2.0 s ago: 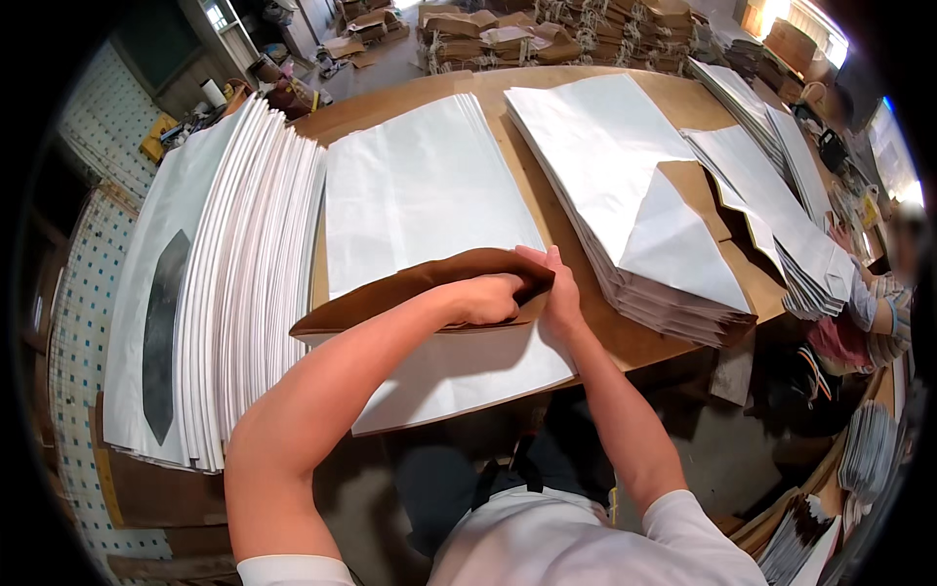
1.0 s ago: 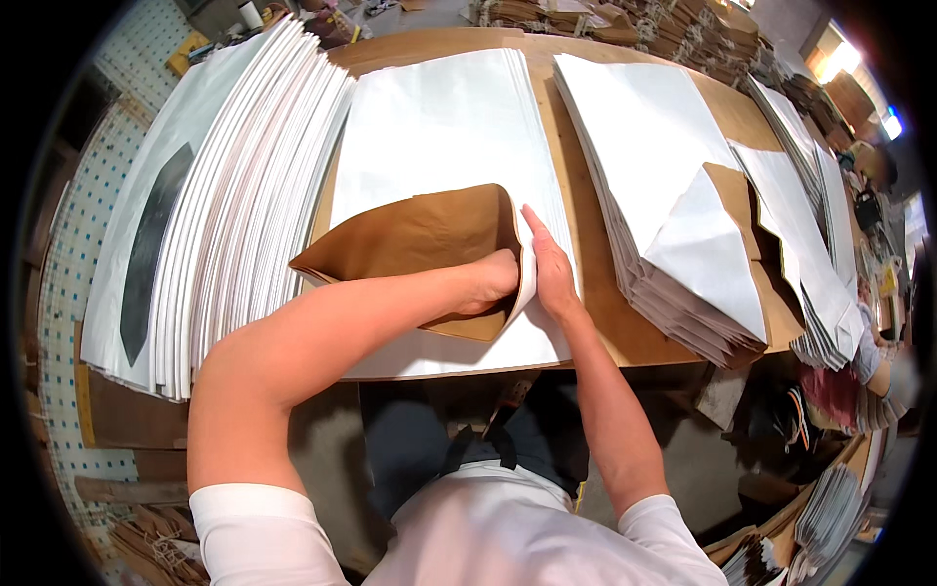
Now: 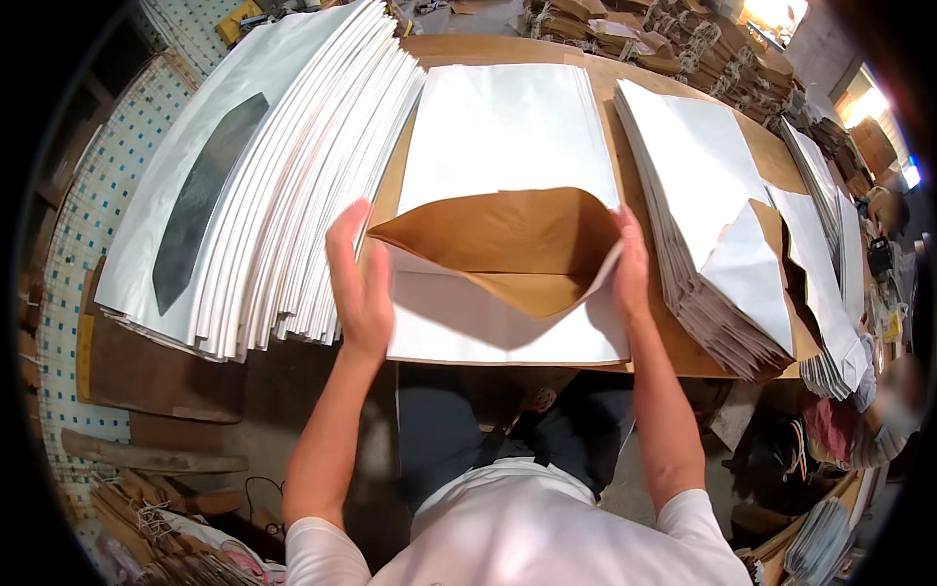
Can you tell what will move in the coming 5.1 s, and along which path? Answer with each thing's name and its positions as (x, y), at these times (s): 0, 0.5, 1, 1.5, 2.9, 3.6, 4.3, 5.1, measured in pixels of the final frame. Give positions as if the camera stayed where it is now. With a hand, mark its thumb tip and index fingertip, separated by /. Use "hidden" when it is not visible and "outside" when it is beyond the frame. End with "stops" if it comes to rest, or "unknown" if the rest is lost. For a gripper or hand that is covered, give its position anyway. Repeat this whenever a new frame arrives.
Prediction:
white paper bag with brown lining: (505, 205) (494, 202) (477, 193) (486, 204) (507, 200) (514, 202) (517, 200) (511, 207)
left hand: (391, 252)/(376, 207) (354, 237)/(411, 215) (396, 240)/(435, 226) (429, 242)/(436, 224) (469, 256)/(460, 221) (503, 261)/(507, 227) (522, 281)/(539, 257) (527, 281)/(544, 256)
right hand: (629, 225)/(621, 203) (453, 254)/(445, 258) (439, 260)/(430, 267) (429, 273)/(424, 277) unknown

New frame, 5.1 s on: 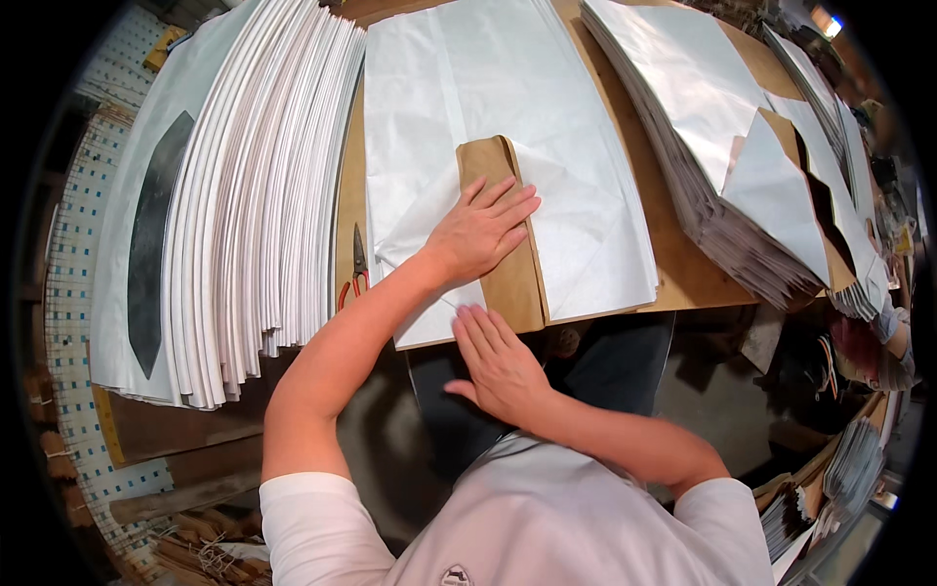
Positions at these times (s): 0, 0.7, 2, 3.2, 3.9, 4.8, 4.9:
white paper bag with brown lining: (486, 154) (485, 146) (483, 126) (497, 136) (487, 121) (481, 135) (487, 139)
left hand: (522, 233)/(536, 201) (521, 234)/(525, 211) (505, 237)/(516, 201) (374, 238)/(371, 236) (339, 218)/(343, 215) (166, 193)/(153, 173) (173, 218)/(154, 198)
right hand: (447, 386)/(463, 323) (488, 177)/(506, 143) (469, 172)/(473, 139) (617, 208)/(615, 208) (589, 188)/(587, 181) (657, 213)/(659, 203) (634, 214)/(641, 205)

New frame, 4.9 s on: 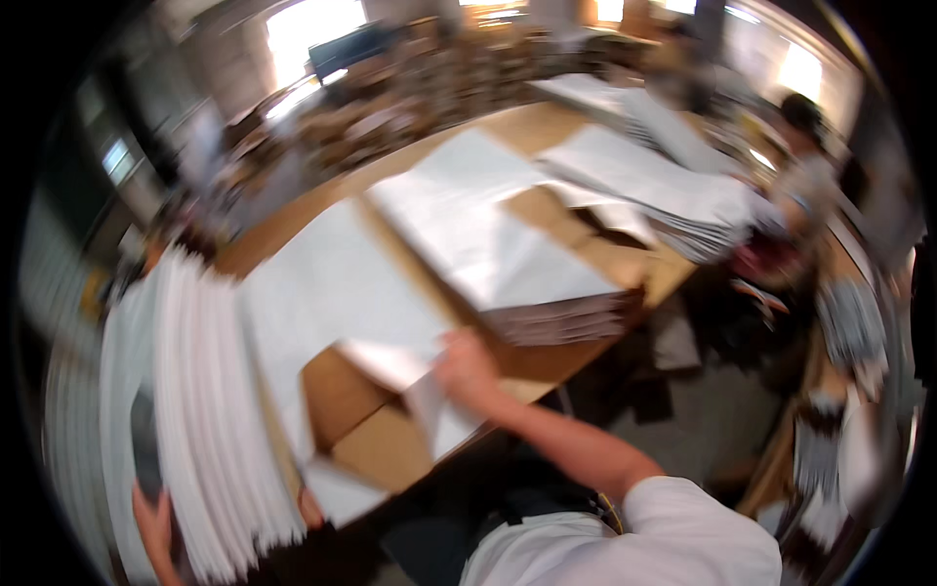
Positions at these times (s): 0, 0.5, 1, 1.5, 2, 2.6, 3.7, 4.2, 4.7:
pointed metal template plate: (146, 454) (273, 425) (384, 391) (388, 393) (392, 390) (394, 392) (380, 407) stops
left hand: (165, 449)/(146, 434) (160, 486)/(145, 473) (356, 453)/(339, 417) (335, 446)/(319, 425) (334, 446)/(317, 426) (333, 447)/(318, 427) (334, 434)/(326, 421) (335, 434)/(329, 422) (336, 437)/(332, 426)
right hand: (474, 348)/(477, 337) (408, 413)/(411, 370) (431, 416)/(427, 392) (430, 410)/(434, 378) (429, 410)/(432, 378) (427, 411)/(431, 379) (446, 396)/(443, 366) stops

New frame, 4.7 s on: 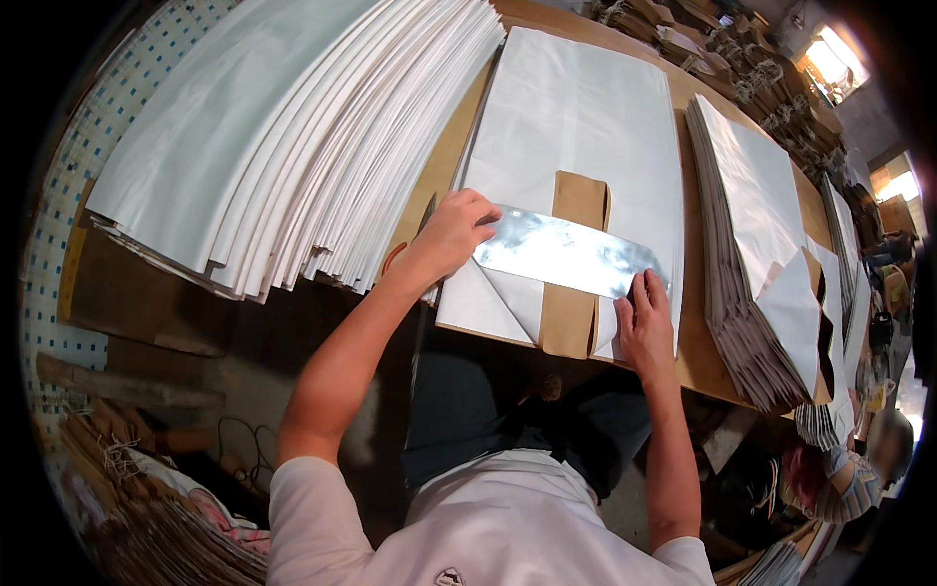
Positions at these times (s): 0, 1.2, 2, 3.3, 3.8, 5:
white paper bag with brown lining: (580, 176) (591, 181) (579, 179) (582, 176) (588, 159) (574, 175)
pointed metal template plate: (565, 253) (592, 259) (593, 245) (617, 257) hidden (583, 253)
left hand: (490, 233)/(495, 218) (474, 281)/(499, 254) (512, 271)/(500, 260) (523, 250)/(535, 246) (504, 239)/(509, 170) (547, 262)/(558, 234)
right hand: (621, 302)/(639, 277) (606, 310)/(606, 284) (617, 311)/(615, 285) (602, 267)/(605, 258) (582, 259)/(596, 222) (612, 290)/(612, 262)

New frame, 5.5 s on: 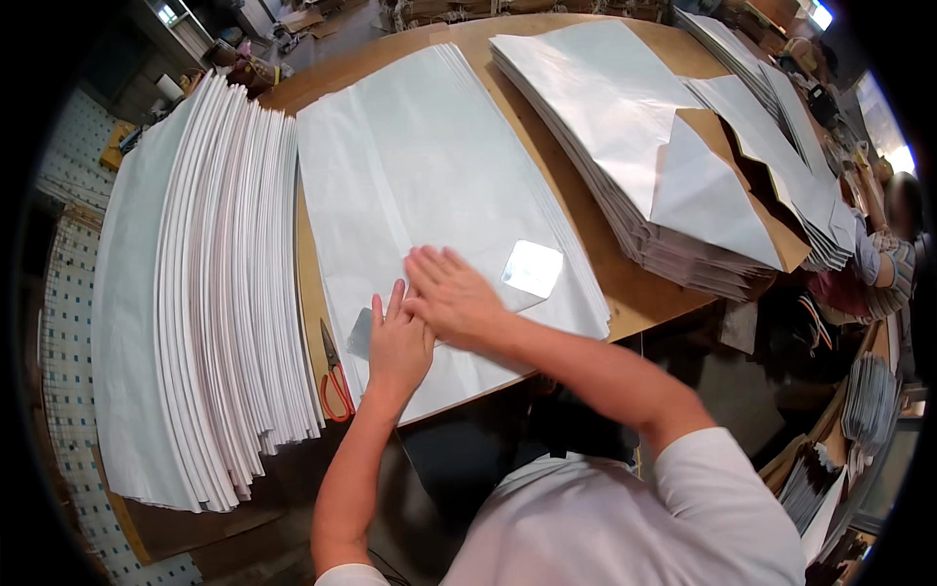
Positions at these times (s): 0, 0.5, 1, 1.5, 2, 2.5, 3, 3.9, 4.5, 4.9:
pointed metal template plate: (457, 300) (457, 300) (457, 300) (457, 300) (457, 300) (457, 300) (473, 285) (458, 298) (147, 362) (144, 298)
left hand: (432, 319)/(429, 289) (459, 283)/(449, 269) (422, 315)/(402, 283) (417, 317)/(399, 285) (413, 326)/(395, 293) (378, 322)/(358, 295) (383, 357)/(363, 326) (354, 391)/(351, 364) (162, 463)/(136, 435) (482, 412)/(491, 410)
right hand: (415, 301)/(414, 263) (488, 269)/(485, 231) (495, 269)/(492, 233) (415, 293)/(415, 255) (503, 267)/(506, 228) (530, 257)/(530, 217) (543, 371)/(542, 375) (549, 375)/(548, 384) (552, 371)/(551, 379) (594, 391)/(595, 392)

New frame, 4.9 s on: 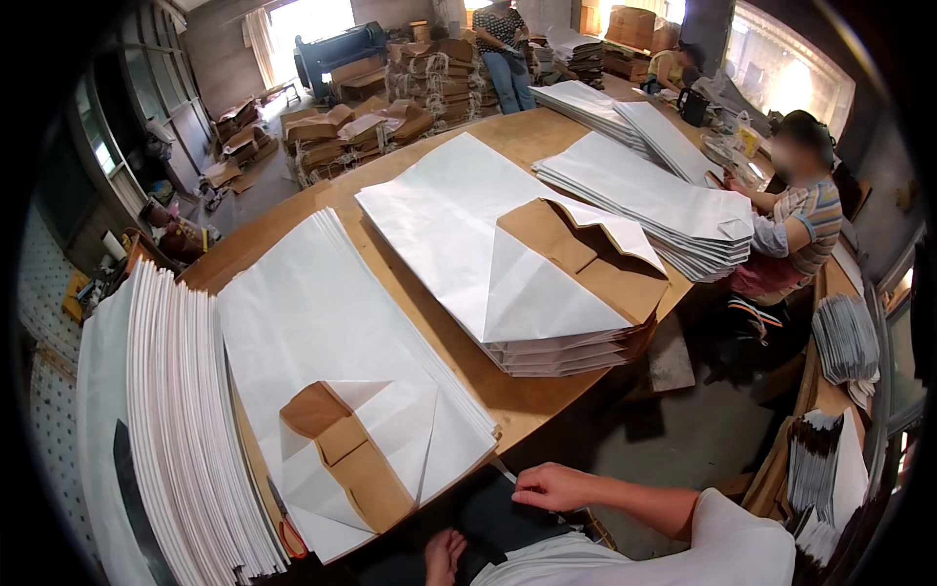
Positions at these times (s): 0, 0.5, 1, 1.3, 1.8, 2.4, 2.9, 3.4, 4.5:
left hand: (440, 533)/(449, 529) (444, 472)/(450, 471) (439, 457)/(445, 456) (439, 457)/(445, 456) (440, 456)/(444, 454) (438, 457)/(441, 454) (438, 454)/(441, 451) stops
right hand: (515, 490)/(520, 490) (502, 416)/(503, 423) (504, 420)/(505, 426) (505, 420)/(506, 425) (503, 420)/(505, 425) (502, 421)/(505, 425) (502, 420)/(505, 426) (500, 418)/(504, 423) (494, 420)/(498, 423)

